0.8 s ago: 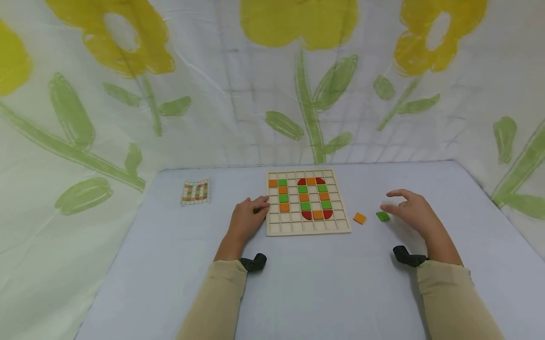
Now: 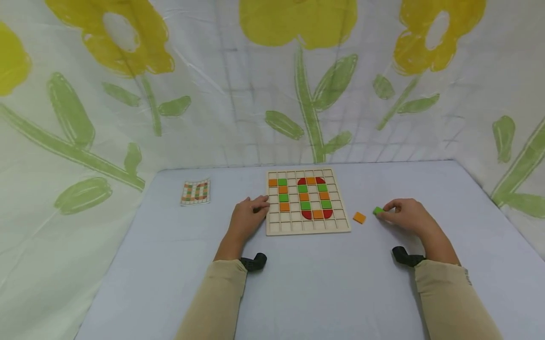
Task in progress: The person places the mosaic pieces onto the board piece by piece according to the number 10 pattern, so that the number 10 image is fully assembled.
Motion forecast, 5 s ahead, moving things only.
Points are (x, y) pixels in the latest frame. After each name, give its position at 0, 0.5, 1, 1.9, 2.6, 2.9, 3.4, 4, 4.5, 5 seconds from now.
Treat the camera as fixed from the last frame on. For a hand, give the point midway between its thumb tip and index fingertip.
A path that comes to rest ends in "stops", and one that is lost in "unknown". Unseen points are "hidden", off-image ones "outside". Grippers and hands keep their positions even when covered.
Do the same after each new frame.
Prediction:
green square mosaic tile: (377, 212) (318, 209) (285, 216) stops
orange square mosaic tile: (359, 218) (359, 218) (359, 218) hidden (358, 218) (355, 213) (299, 214) stops
left hand: (266, 206) (266, 206) (266, 206) (266, 213) stops
right hand: (377, 213) (317, 212) (283, 218) (314, 211) (354, 220) (350, 214) (294, 216) (291, 219) (305, 213) (381, 209)

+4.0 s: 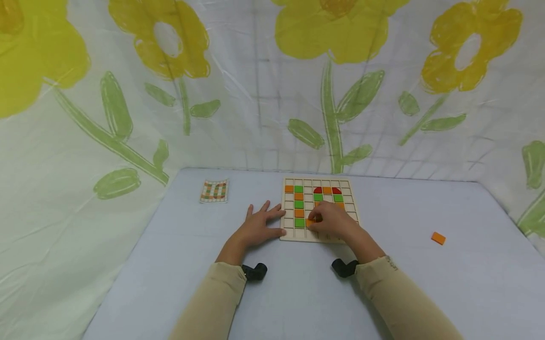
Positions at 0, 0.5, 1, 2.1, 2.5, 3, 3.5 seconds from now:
orange square mosaic tile: (439, 238) (439, 238) hidden (381, 218) (305, 218) (287, 222) (289, 222)
right hand: (306, 226) (320, 221) (398, 224) (375, 221) (300, 221) (282, 224) (284, 224)

